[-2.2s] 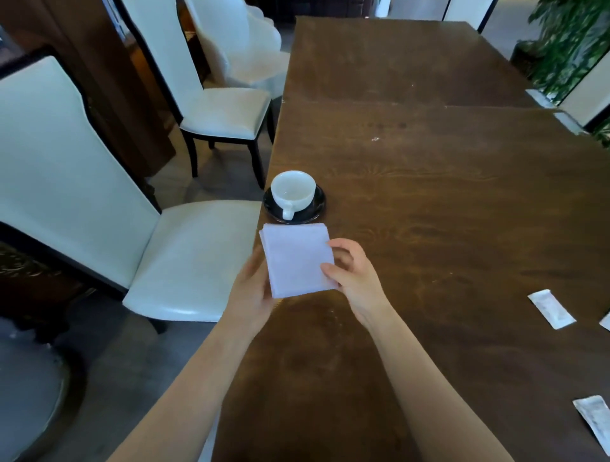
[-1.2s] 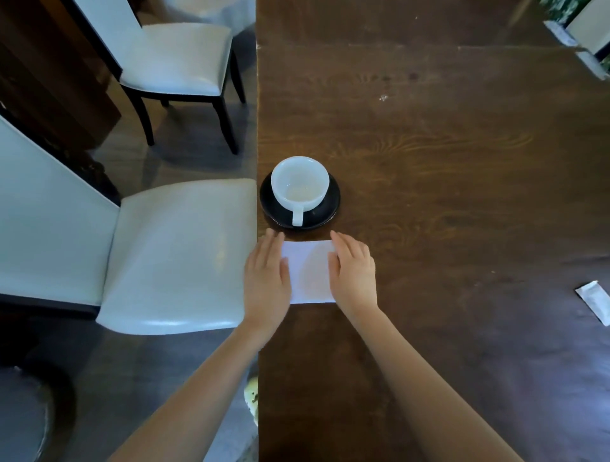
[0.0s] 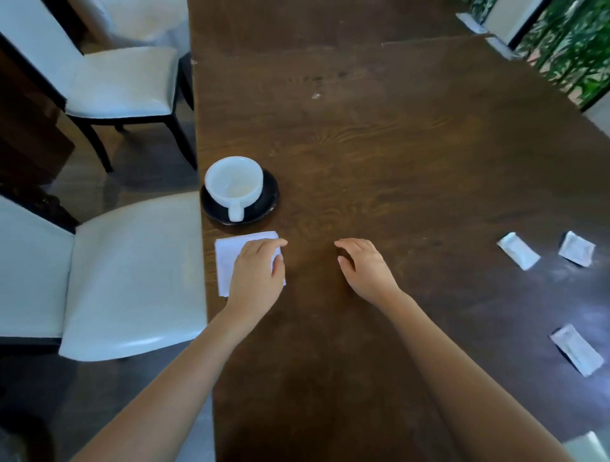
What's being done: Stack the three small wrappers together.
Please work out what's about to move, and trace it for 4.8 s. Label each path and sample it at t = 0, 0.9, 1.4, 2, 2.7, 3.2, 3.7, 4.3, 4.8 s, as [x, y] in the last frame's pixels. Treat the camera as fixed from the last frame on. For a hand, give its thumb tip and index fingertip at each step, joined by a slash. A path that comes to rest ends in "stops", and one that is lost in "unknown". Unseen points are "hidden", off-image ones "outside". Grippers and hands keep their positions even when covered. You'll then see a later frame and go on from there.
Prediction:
small white and brown wrapper: [577, 350] [577, 350] [578, 350] [531, 253] [535, 251] [551, 248] [577, 227] [462, 191] [83, 224]
small white and brown wrapper: [577, 249] [577, 249] [577, 249] [577, 249] [577, 249] [567, 244] [574, 213] hidden hidden
left hand: [276, 254]/[283, 241] [566, 323]/[563, 294] [571, 336]/[562, 324] [522, 241]/[517, 240] [524, 240]/[518, 236] [535, 238]/[538, 230] [560, 221]/[564, 207] [449, 182]/[446, 153] [36, 167]/[118, 201]
right hand: [341, 254]/[335, 240] [599, 333]/[592, 308] [579, 350]/[585, 335] [540, 256]/[538, 251] [543, 251]/[542, 249] [582, 255]/[589, 254] [584, 222]/[579, 216] [473, 178]/[476, 181] [140, 199]/[152, 201]

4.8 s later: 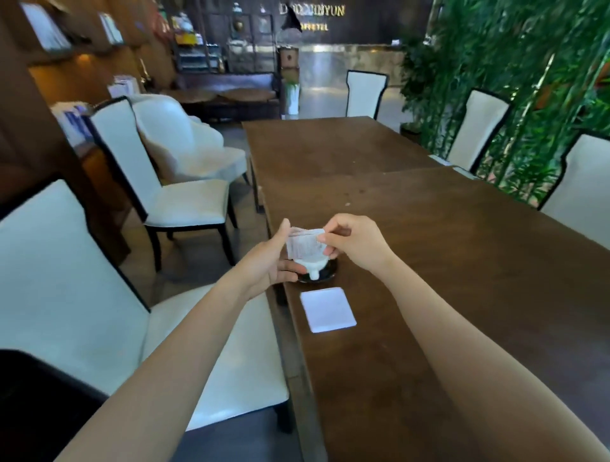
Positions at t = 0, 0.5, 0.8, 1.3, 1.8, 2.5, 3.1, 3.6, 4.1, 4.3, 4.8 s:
small white and brown wrapper: [306, 244] [243, 245] [262, 221] [275, 200] [296, 210] [302, 229] [305, 231] [303, 228] stops
left hand: [290, 221]/[310, 238] [227, 237]/[240, 243] [245, 212]/[255, 213] [271, 204]/[270, 197] [292, 216]/[295, 208] [295, 234]/[298, 227] [304, 241]/[301, 222] [300, 236]/[302, 226] [299, 232]/[298, 221] stops
right hand: [322, 237]/[324, 238] [255, 244]/[253, 242] [271, 217]/[272, 217] [285, 203]/[283, 198] [305, 216]/[305, 214] [310, 233]/[312, 234] [316, 229]/[318, 229] [315, 228]/[313, 226] [313, 220]/[310, 221] stops

